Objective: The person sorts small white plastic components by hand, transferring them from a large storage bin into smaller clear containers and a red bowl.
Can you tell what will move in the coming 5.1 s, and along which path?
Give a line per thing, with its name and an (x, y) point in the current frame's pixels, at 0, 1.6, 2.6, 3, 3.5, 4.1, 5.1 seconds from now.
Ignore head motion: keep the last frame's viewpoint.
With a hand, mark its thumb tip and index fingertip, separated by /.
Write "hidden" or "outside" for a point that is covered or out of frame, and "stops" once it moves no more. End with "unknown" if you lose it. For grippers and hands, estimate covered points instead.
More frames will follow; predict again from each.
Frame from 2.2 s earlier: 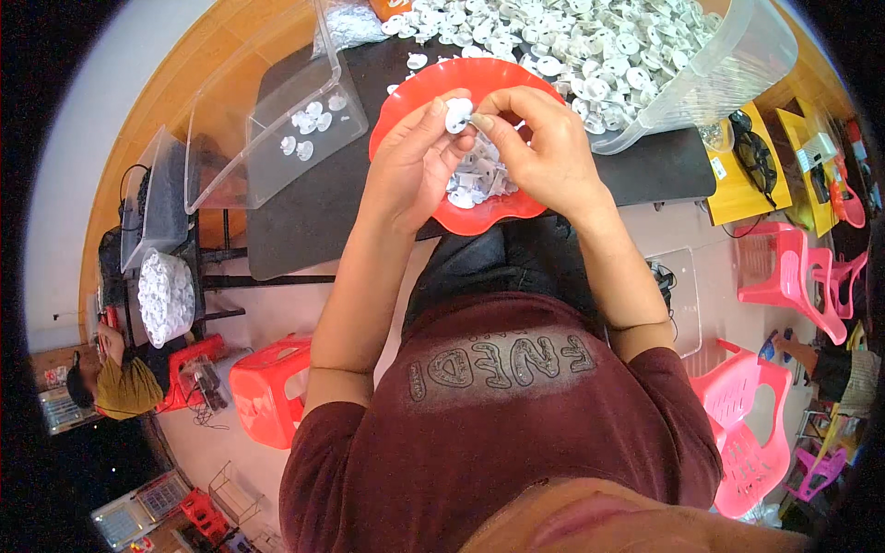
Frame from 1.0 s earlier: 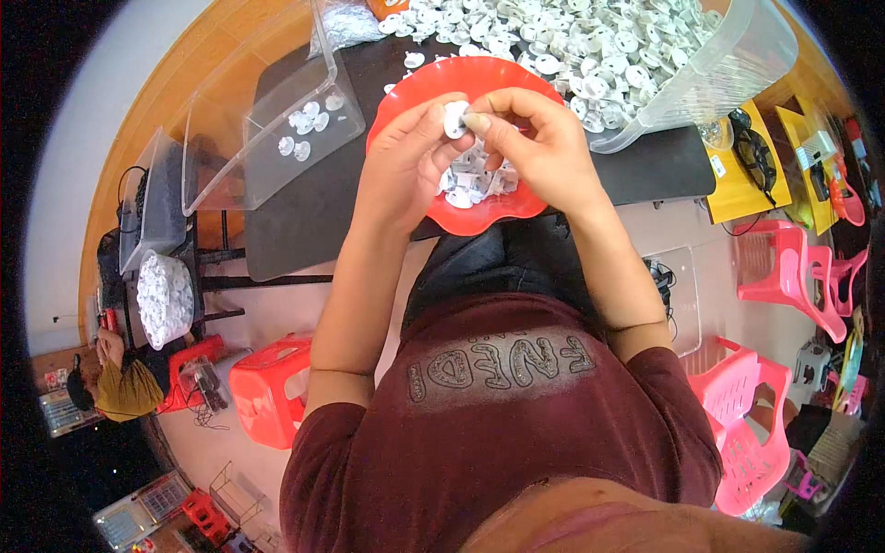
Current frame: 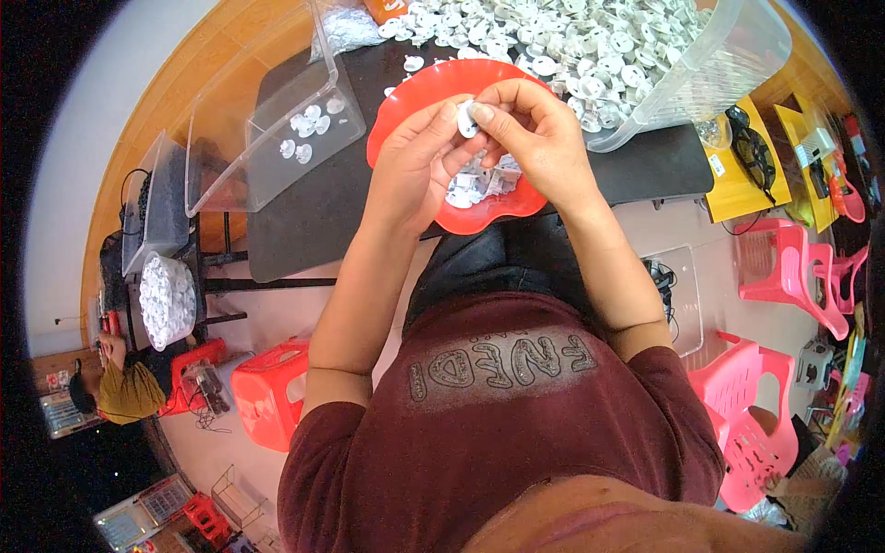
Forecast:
left hand: (445, 110)/(469, 100) (448, 140)/(445, 121) (465, 141)/(469, 102) (468, 147)/(469, 108) (474, 155)/(471, 110) stops
right hand: (479, 110)/(474, 107) (500, 125)/(491, 115) (491, 124)/(490, 113) (497, 130)/(492, 118) (492, 134)/(488, 121) (486, 136)/(482, 126) (489, 130)/(480, 128)

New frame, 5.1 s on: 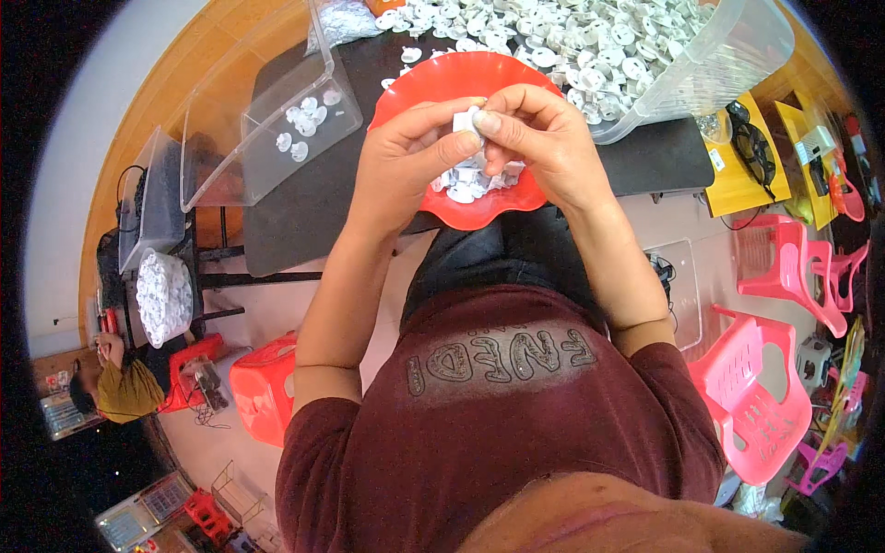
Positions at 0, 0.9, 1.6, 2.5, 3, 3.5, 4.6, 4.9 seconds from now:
left hand: (469, 140)/(473, 104) (309, 44)/(307, 36) (486, 111)/(480, 103) (455, 112)/(471, 94) (453, 112)/(473, 96) (455, 111)/(474, 93) (474, 139)/(476, 105) (473, 147)/(474, 111)
right hand: (488, 119)/(480, 117) (513, 141)/(511, 139) (526, 132)/(519, 124) (509, 107)/(500, 95) (518, 99)/(505, 84) (538, 89)/(525, 78) (499, 118)/(499, 101) (498, 117)/(498, 102)

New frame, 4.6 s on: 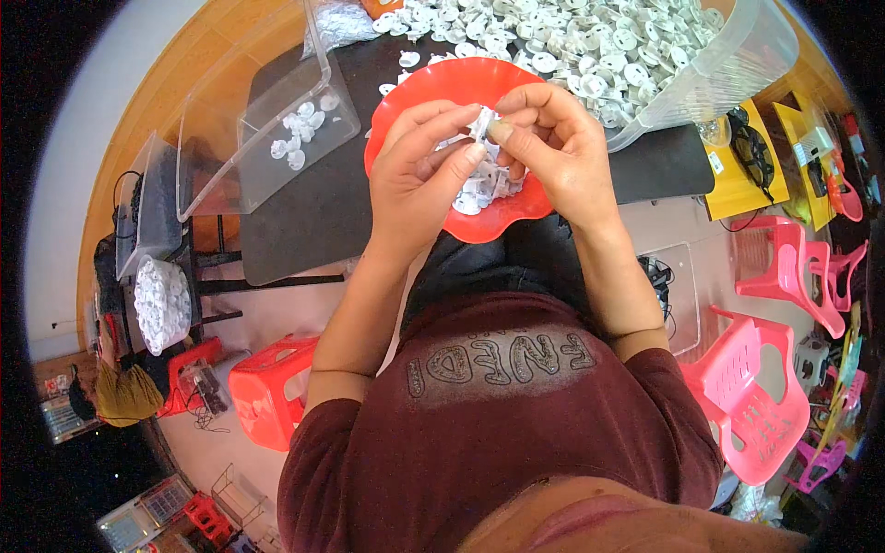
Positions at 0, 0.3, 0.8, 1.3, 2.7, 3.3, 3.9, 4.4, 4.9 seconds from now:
white round plastic component: hidden hidden hidden hidden hidden hidden hidden (475, 132) (461, 110)
left hand: (475, 151)/(478, 117) (474, 161)/(475, 123) (476, 165)/(475, 127) (475, 167)/(469, 127) (473, 169)/(470, 127) (282, 127)/(293, 117) (383, 81)/(385, 62) (473, 134)/(476, 119) (465, 115)/(469, 93)
right hand: (501, 130)/(501, 112) (501, 130)/(500, 113) (505, 137)/(500, 120) (510, 131)/(500, 121) (499, 131)/(490, 134) (520, 136)/(507, 129) (518, 139)/(512, 135) (518, 120)/(511, 101) (515, 111)/(507, 96)

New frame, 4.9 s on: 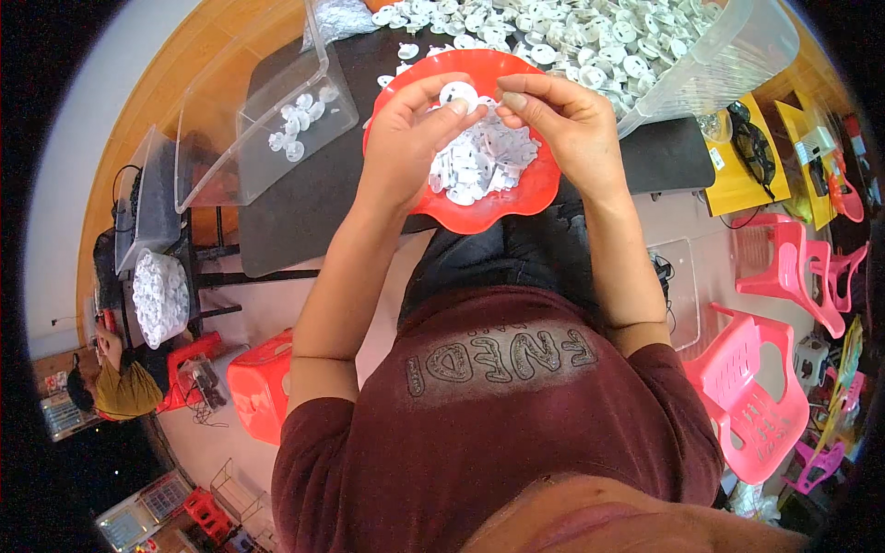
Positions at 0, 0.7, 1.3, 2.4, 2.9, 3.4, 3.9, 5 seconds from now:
white round plastic component: (458, 98) (472, 114) (482, 94) (485, 109) (488, 111) (234, 54) hidden (265, 159)
left hand: (461, 104)/(466, 82) (490, 109)/(498, 106) (457, 96)/(479, 76) (460, 103)/(480, 89) (465, 108)/(484, 92) (231, 57)/(234, 40) (270, 55)/(263, 50) (454, 71)/(480, 74)
right hand: (512, 100)/(504, 84) (515, 98)/(507, 79) (506, 105)/(506, 99) (507, 110)/(500, 104) (501, 112)/(497, 104) (516, 114)/(513, 109) (514, 141)/(513, 137) (507, 105)/(502, 96)

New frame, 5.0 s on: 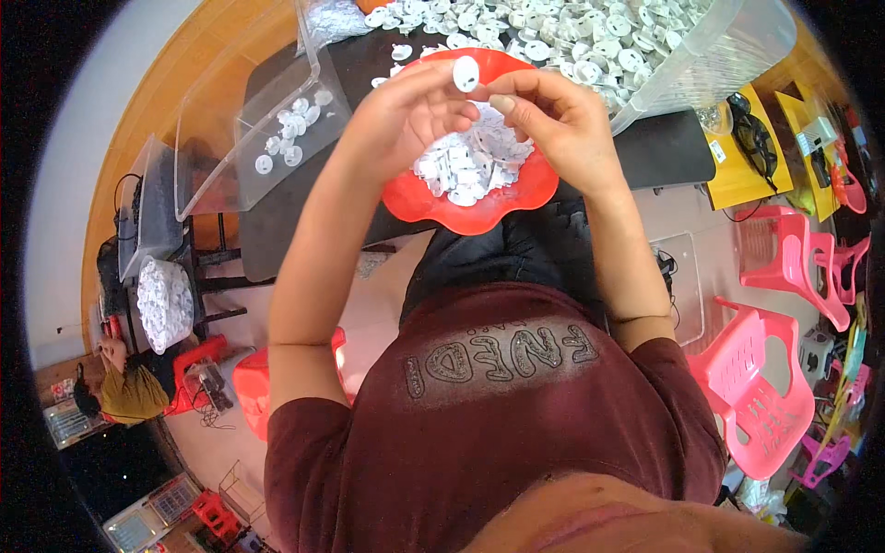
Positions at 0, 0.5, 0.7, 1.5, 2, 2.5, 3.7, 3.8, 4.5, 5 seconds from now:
white round plastic component: (466, 73) (464, 107) (465, 106) (475, 111) (480, 116) (473, 117) (427, 93) (394, 80) (348, 108) (323, 125)
left hand: (447, 71)/(473, 73) (441, 110)/(467, 83) (444, 112)/(465, 84) (453, 117)/(470, 90) unknown
right hand: (501, 104)/(495, 95) (481, 108)/(486, 95) (482, 110)/(487, 96) (492, 110)/(490, 104) (493, 118)/(491, 110) (482, 121)/(485, 111) (507, 104)/(503, 95) (515, 100)/(508, 92) (499, 119)/(498, 111) (507, 140)/(504, 136)

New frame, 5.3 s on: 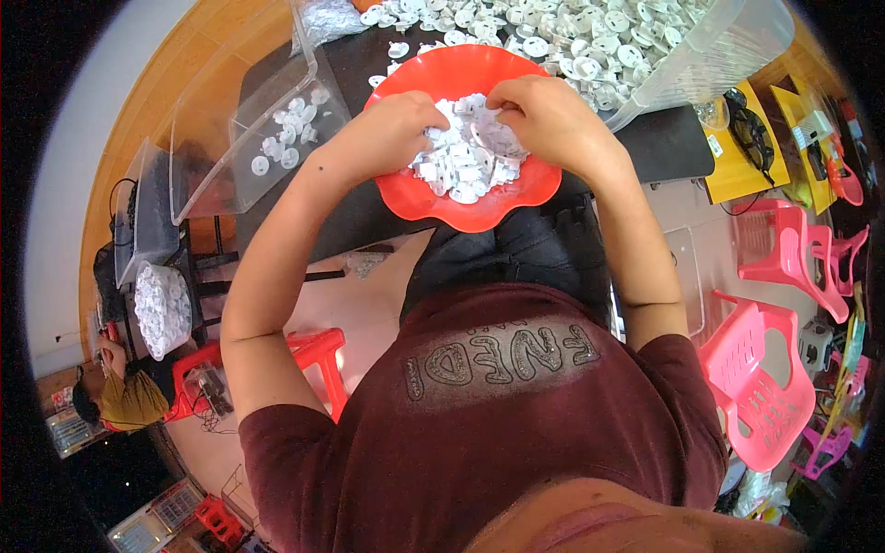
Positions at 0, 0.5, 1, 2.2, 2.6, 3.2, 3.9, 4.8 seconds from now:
white round plastic component: (436, 134) (450, 95) (451, 91) (461, 128) (462, 134) (467, 135) (474, 126) (471, 123)
left hand: (424, 144)/(440, 130) (445, 108)/(454, 88) (423, 89)/(447, 72) (442, 129)/(454, 101) (443, 137)/(457, 109) (448, 138)/(460, 112) (456, 134)/(458, 101) (462, 136)/(459, 103)
right hand: (510, 110)/(499, 101) (509, 97)/(498, 85) (488, 98)/(479, 84) (486, 130)/(479, 114) (482, 135)/(475, 119) (489, 133)/(477, 123) (500, 123)/(487, 117) (490, 115)/(482, 112)

